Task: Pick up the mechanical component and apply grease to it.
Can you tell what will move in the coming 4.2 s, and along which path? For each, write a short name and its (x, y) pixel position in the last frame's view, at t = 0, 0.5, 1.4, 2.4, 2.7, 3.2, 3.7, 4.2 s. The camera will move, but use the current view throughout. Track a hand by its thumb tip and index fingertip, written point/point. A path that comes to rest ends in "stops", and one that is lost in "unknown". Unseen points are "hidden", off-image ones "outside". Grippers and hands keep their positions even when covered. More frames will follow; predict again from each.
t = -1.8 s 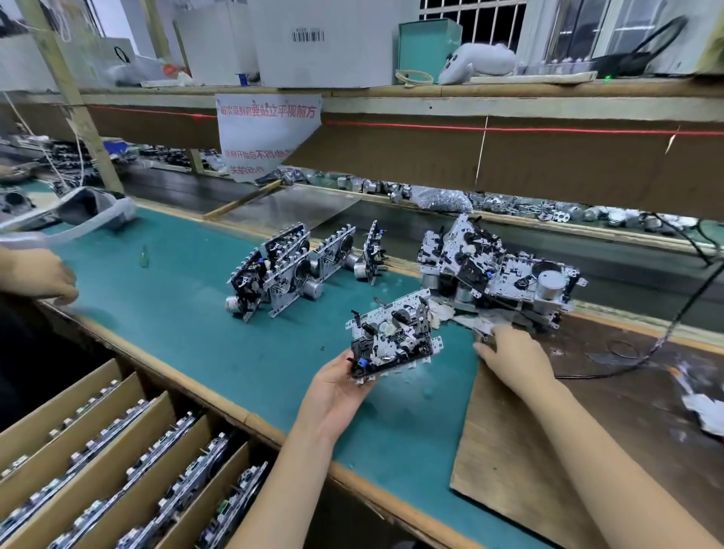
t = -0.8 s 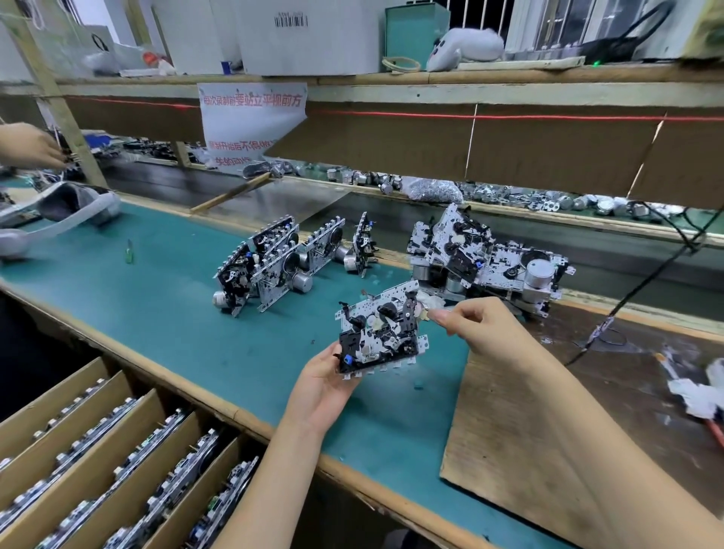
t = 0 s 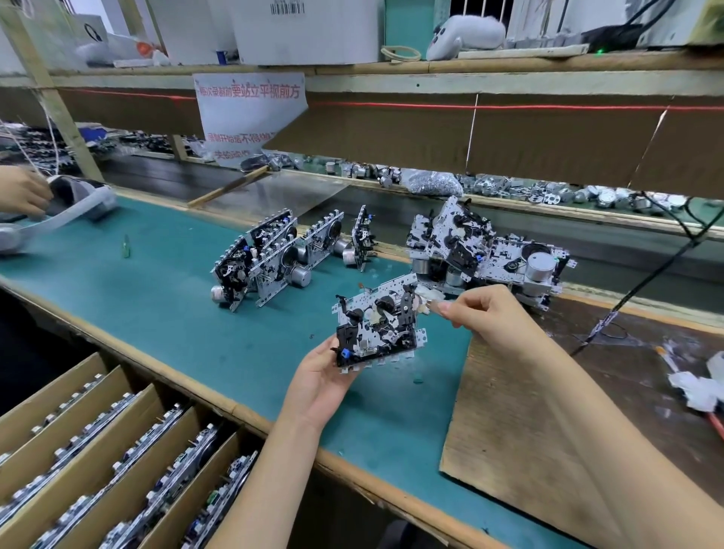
metal cassette mechanism: (378, 323) (382, 325) (396, 329) (450, 328) (460, 332) (478, 340) (496, 347) (493, 349)
wooden-handled grease brush: hidden hidden outside outside outside outside outside (673, 368)
black power cable with connector: (604, 323) (607, 323) (671, 329) stops
left hand: (346, 347)/(363, 329) (353, 345)/(367, 331) (371, 337)/(390, 324) (403, 338)/(425, 331) unknown
right hand: (433, 301)/(454, 328) (431, 311)/(452, 335) (395, 358)/(407, 259) (603, 347)/(620, 354) (690, 447)/outside outside outside (590, 351)/(569, 349)

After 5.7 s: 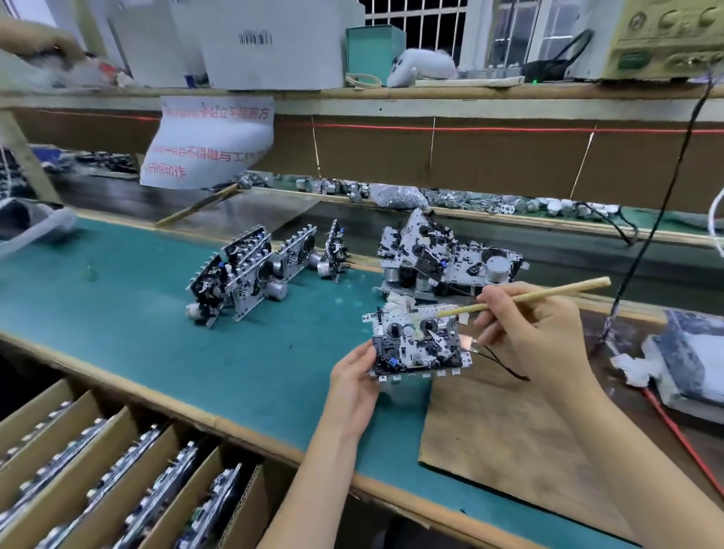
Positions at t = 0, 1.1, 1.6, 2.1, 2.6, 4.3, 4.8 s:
wooden-handled grease brush: (515, 299) (438, 321) (482, 302) (685, 340) (580, 335) (496, 366) (665, 346)
left hand: (375, 351)/(382, 343) (382, 350)/(393, 339) (379, 351)/(392, 338) (380, 352)/(403, 344) (381, 350)/(398, 338) (382, 350)/(395, 338) (378, 351)/(400, 347)
right hand: (487, 289)/(477, 305) (417, 382)/(415, 302) (455, 321)/(456, 284) (696, 336)/(703, 350) (539, 320)/(519, 303) (470, 361)/(448, 358) (632, 348)/(641, 338)

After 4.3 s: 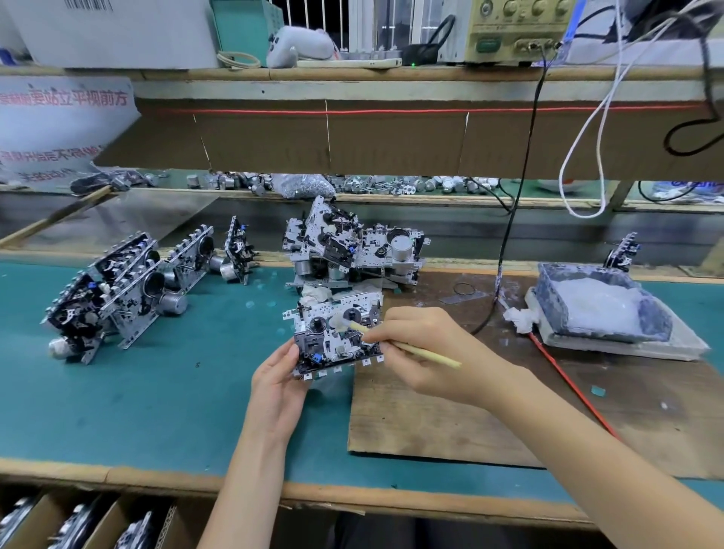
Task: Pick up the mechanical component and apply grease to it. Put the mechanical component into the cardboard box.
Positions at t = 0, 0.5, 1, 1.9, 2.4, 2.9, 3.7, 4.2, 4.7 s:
metal cassette mechanism: (337, 332) (337, 334) (338, 333) (344, 311) hidden hidden hidden (372, 317) (376, 332)
wooden-handled grease brush: (398, 344) (536, 296) (567, 350) (580, 366) stops
left hand: (300, 347)/(312, 332) (296, 349)/(316, 340) (298, 350)/(310, 334) (313, 343)/(328, 326) unknown
right hand: (381, 342)/(361, 344) (515, 302)/(521, 292) (550, 357)/(546, 336) (321, 340)/(315, 344) unknown

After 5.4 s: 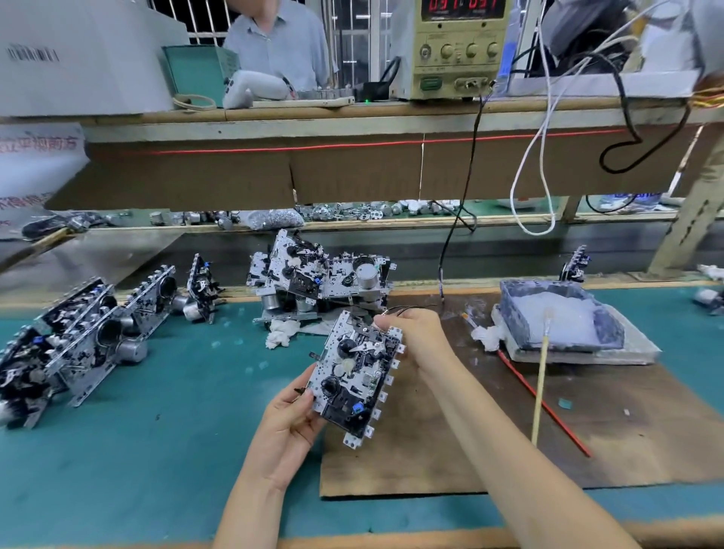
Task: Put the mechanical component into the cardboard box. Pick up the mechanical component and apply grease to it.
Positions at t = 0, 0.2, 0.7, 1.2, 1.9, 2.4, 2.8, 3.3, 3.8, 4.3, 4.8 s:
metal cassette mechanism: (356, 376) (346, 369) (348, 368) (360, 316) (51, 480) hidden hidden hidden hidden hidden hidden
black power cable with connector: (441, 289) (449, 285) (457, 302) stops
left hand: (316, 395)/(326, 368) (310, 388)/(318, 368) (329, 381)/(347, 362) (318, 330)/(330, 329) outside unknown
right hand: (371, 318)/(384, 335) (376, 327)/(385, 341) (359, 354)/(348, 333) (357, 340)/(374, 344) (74, 498)/(130, 504) unknown

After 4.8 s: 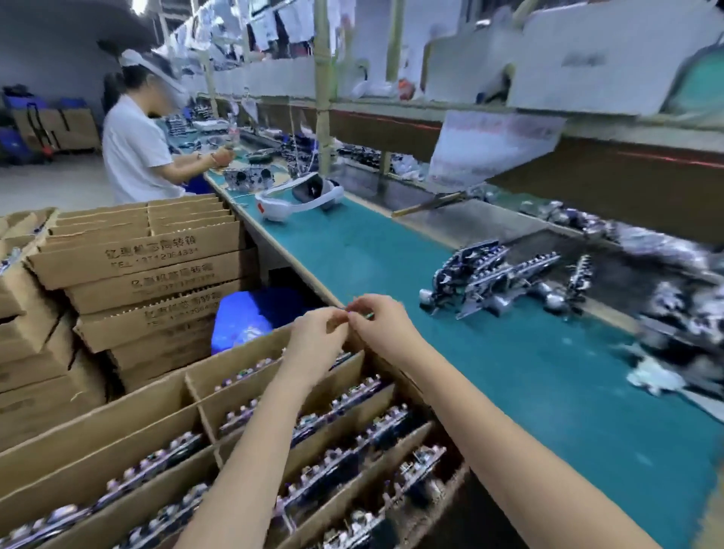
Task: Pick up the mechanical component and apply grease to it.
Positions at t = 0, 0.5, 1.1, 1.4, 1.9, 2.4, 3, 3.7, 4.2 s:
metal cassette mechanism: (486, 290) (486, 290) (506, 302) (608, 334) outside (712, 427) (702, 433) (700, 432) (706, 435)
left hand: (345, 324)/(354, 321) (509, 318)/(501, 306) (487, 290)/(488, 293) (579, 327)/(584, 322) (696, 434)/outside (665, 424)/(695, 419) (651, 423)/(670, 406) (646, 417)/(669, 404) (646, 417)/(671, 405)
right hand: (351, 313)/(344, 312) (557, 354)/(546, 351) (598, 363)/(587, 359) (653, 345)/(632, 364) outside outside outside outside outside

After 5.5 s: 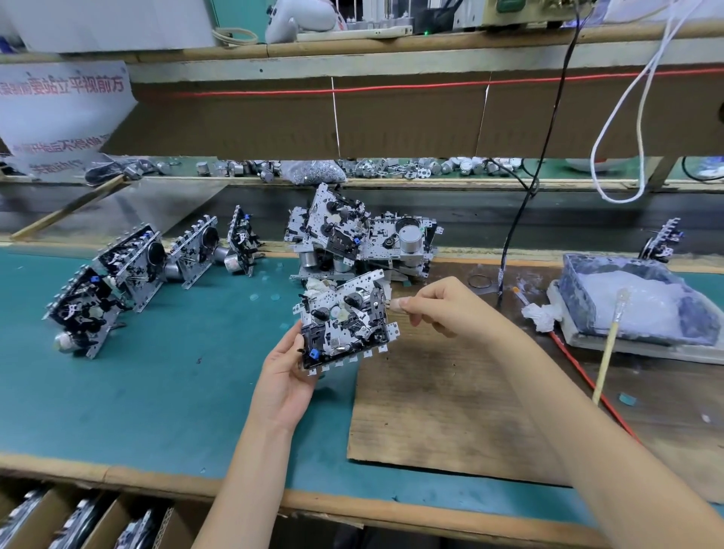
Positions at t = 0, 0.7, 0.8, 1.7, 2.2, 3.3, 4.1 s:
metal cassette mechanism: (346, 321) (331, 327) (330, 328) (385, 328) (387, 333) stops
wooden-handled grease brush: (609, 349) (609, 349) (609, 349) (610, 380) (616, 310) (460, 317) (467, 313)
left hand: (304, 338)/(315, 318) (311, 334)/(320, 316) (312, 336)/(323, 316) (341, 331)/(350, 315) (343, 334)/(354, 318) (341, 333)/(345, 312) (340, 333)/(345, 313)
right hand: (391, 299)/(413, 326) (330, 370)/(320, 256) (331, 365)/(317, 258) (581, 371)/(593, 386) (610, 311)/(586, 306) (432, 309)/(421, 315) (438, 303)/(421, 306)

